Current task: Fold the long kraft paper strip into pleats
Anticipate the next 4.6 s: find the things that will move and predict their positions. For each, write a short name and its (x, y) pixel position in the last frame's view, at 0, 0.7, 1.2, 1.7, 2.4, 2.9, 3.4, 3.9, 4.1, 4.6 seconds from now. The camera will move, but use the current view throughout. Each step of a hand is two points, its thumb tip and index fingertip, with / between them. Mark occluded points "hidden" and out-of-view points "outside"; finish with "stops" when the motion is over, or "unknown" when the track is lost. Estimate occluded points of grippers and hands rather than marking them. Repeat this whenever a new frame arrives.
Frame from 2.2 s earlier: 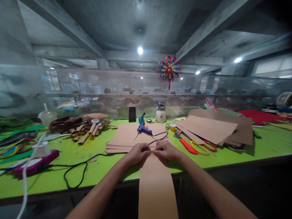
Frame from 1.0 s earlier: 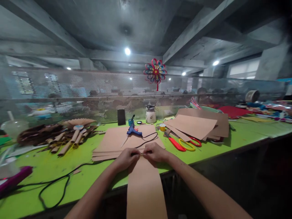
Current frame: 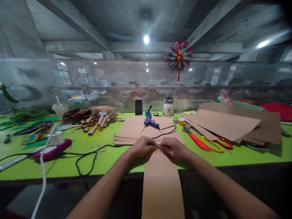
long kraft paper strip: (162, 181) (159, 185) (160, 186) (160, 186) (161, 183) (158, 180) (160, 179) (161, 176) stops
right hand: (162, 148)/(161, 151) (162, 146)/(160, 149) (161, 148)/(158, 148) (162, 149)/(160, 150) (162, 149)/(160, 149) (162, 149)/(159, 148) (165, 152)/(161, 150) (167, 151)/(161, 149) (166, 152)/(160, 150) (166, 154)/(160, 150)

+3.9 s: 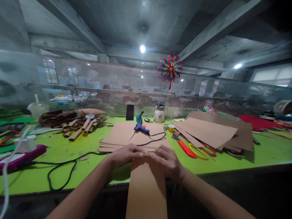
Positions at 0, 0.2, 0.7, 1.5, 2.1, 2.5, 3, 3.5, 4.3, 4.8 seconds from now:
right hand: (155, 158)/(150, 156) (154, 159)/(148, 157) (154, 161)/(148, 157) (155, 158)/(148, 156) (150, 153)/(153, 157) (151, 154)/(154, 158) (153, 154)/(154, 159) stops

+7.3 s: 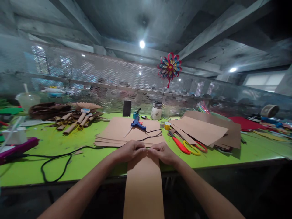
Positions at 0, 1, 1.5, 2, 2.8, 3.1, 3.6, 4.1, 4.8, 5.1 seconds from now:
long kraft paper strip: (144, 183) (148, 186) (151, 185) (151, 184) (149, 181) (149, 178) (147, 175) stops
left hand: (147, 150)/(143, 156) (146, 152)/(142, 157) (144, 150)/(138, 157) (145, 151)/(141, 157) (146, 151)/(140, 156) (147, 150)/(142, 156) (146, 150)/(141, 156) (144, 150)/(138, 156) (144, 150)/(136, 158) (143, 149)/(135, 156)
right hand: (149, 151)/(150, 158) (150, 152)/(148, 155) (152, 150)/(151, 154) (151, 150)/(149, 154) (148, 152)/(147, 153) (146, 150)/(148, 155) (145, 150)/(147, 155) (146, 150)/(150, 155) stops

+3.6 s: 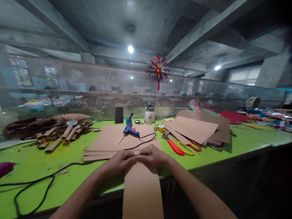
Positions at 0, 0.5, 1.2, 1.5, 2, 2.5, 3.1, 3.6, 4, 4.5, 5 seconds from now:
long kraft paper strip: (141, 186) (142, 187) (143, 188) (143, 187) (144, 189) (139, 190) (135, 190) (133, 192) (133, 193) (134, 192) (139, 189)
left hand: (138, 159)/(135, 166) (137, 159)/(131, 166) (136, 159)/(129, 169) (136, 159)/(128, 167) (136, 160)/(128, 171) (138, 161)/(130, 168) (139, 162)/(134, 168) (136, 162)/(133, 167) (137, 162)/(128, 168) (130, 161)/(123, 168) (131, 159)/(125, 166)
right hand: (138, 159)/(142, 164) (139, 159)/(144, 163) (141, 158)/(146, 162) (141, 157)/(145, 162) (141, 159)/(147, 162) (140, 160)/(145, 164) (139, 160)/(146, 164) (140, 161)/(148, 166) (141, 160)/(149, 165) (143, 158)/(150, 162) (144, 155)/(150, 159)

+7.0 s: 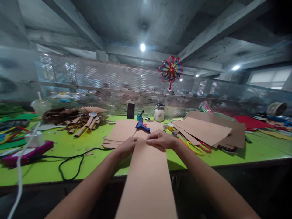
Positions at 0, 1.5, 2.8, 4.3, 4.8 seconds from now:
long kraft paper strip: (148, 175) (146, 180) (150, 175) (154, 181) (153, 184)
right hand: (148, 143)/(148, 145) (151, 150)/(149, 152) (151, 150)/(153, 154) (154, 149)/(153, 152) (152, 152)/(150, 154)

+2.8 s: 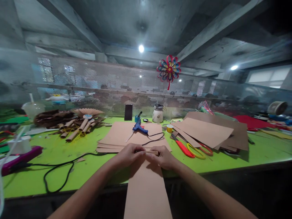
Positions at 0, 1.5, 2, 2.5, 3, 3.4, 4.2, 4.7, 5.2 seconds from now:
long kraft paper strip: (146, 184) (151, 191) (149, 194) (151, 195) stops
left hand: (145, 153)/(147, 156) (147, 155)/(147, 160) (147, 156)/(143, 163) (144, 158)/(145, 162) (143, 159)/(144, 162) (146, 158)/(142, 163) (148, 156)/(142, 162) (143, 158)/(140, 163) (145, 156)/(142, 161)
right hand: (148, 155)/(151, 159) (151, 154)/(150, 157) (149, 157)/(147, 159) (151, 157)/(151, 162) (151, 155)/(150, 160) (151, 156)/(152, 161) (150, 156)/(151, 160) (154, 153)/(155, 158) (150, 156)/(150, 159)

